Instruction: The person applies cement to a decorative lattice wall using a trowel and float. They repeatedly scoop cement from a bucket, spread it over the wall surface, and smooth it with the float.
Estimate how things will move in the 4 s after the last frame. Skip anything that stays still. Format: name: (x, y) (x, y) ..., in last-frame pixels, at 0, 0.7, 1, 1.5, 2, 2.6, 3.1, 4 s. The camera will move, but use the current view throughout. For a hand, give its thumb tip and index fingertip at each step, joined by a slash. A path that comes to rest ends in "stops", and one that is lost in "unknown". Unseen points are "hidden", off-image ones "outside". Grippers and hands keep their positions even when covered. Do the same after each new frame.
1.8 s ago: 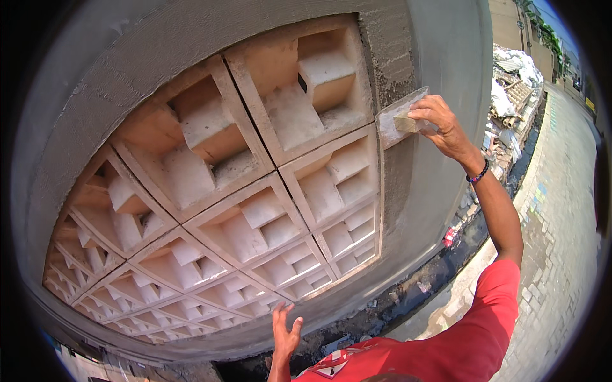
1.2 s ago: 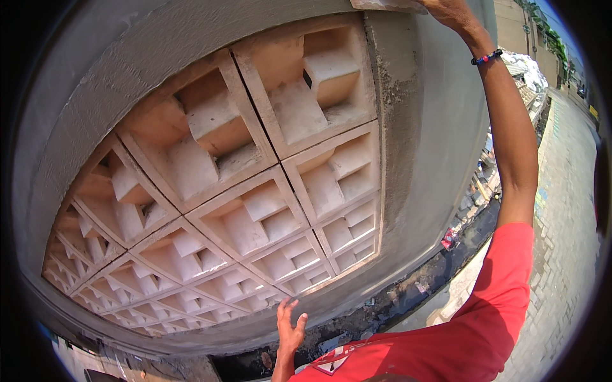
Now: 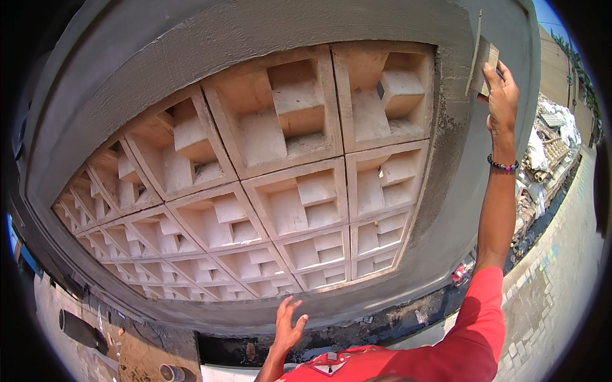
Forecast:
large rectangular cement-coated float: (481, 59) (310, 13) (156, 75) (124, 96) (215, 121) (238, 360) outside outside
left hand: (306, 317)/(300, 303) (282, 322)/(273, 309) (265, 329)/(256, 317) (247, 342)/(236, 331) (252, 349)/(241, 340) outside outside outside
right hand: (485, 66)/(488, 61) (313, 17)/outside (155, 80)/(169, 52) (125, 93)/(145, 69) (237, 148)/(234, 114) (244, 350)/(236, 357) outside outside

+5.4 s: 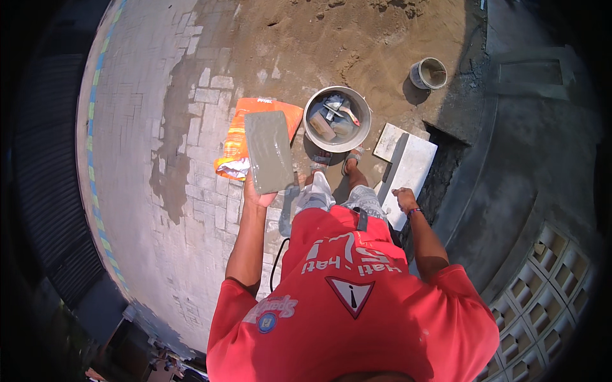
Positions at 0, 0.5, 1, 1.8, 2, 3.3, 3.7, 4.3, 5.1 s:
large rectangular cement-coated float: (269, 151) (272, 190) (268, 188) (270, 216) (270, 208) (321, 136) (366, 147) (413, 211) (383, 346)
small rusty trowel: hidden hidden hidden (339, 131) (350, 130) (377, 124) (402, 160) (387, 258) (343, 346)
left hand: (256, 160)/(267, 151) (264, 200)/(271, 191) (258, 199)/(266, 190) (261, 218)/(268, 211) (259, 212)/(266, 204) (299, 145)/(315, 136) (352, 150)/(367, 148) (411, 205)/(411, 211) (379, 346)/(386, 344)
right hand: (391, 192)/(394, 199) (371, 159)/(369, 158) (360, 158)/(358, 157) (346, 132)/(346, 129) (351, 133)/(351, 125) (382, 129)/(393, 108) (404, 164)/(408, 152) (388, 266)/(393, 260) (333, 350)/(342, 347)

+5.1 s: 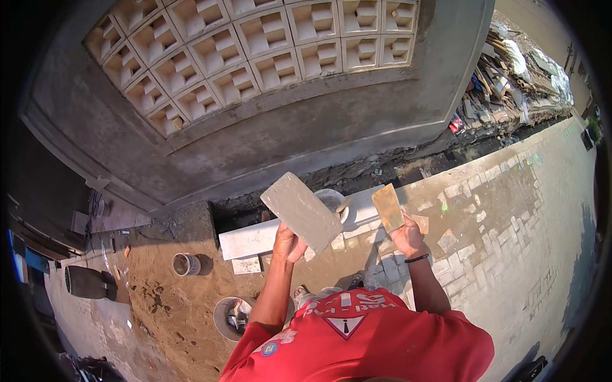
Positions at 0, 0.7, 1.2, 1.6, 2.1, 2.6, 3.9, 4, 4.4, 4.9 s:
large rectangular cement-coated float: (301, 212) (341, 173) (371, 147) (400, 124) (418, 118) (410, 105) (336, 51) (331, 50) (326, 46) (335, 43)
small rusty trowel: (388, 207) (397, 190) (414, 167) (438, 142) (440, 131) (430, 115) outside outside outside outside
left hand: (296, 225)/(299, 209) (336, 179)/(332, 163) (369, 151)/(359, 138) (400, 127)/(387, 116) (413, 124)/(407, 108) (405, 109)/(401, 95) (335, 57)/(323, 48) (333, 55)/(319, 47) (330, 49)/(312, 45) (339, 46)/(321, 42)
right hand: (401, 213)/(391, 207) (411, 197)/(405, 183) (424, 174)/(422, 161) (448, 145)/(443, 137) (451, 134)/(446, 125) (440, 116)/(431, 109) outside outside outside outside

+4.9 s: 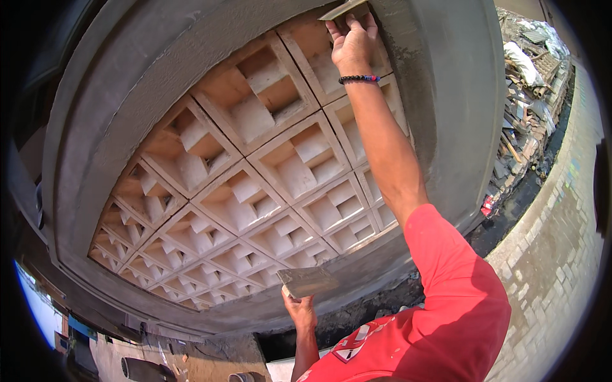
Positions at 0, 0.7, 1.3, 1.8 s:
large rectangular cement-coated float: (308, 281) (305, 285) (319, 266) (338, 257)
small rusty trowel: (344, 10) (268, 51) (416, 149) (414, 202)
left hand: (311, 290)/(293, 281) (310, 294)/(289, 283) (321, 278)/(308, 268) (335, 267)/(327, 255)
right hand: (350, 18)/(367, 13) (275, 62)/(287, 47) (426, 162)/(405, 138) (416, 198)/(396, 186)

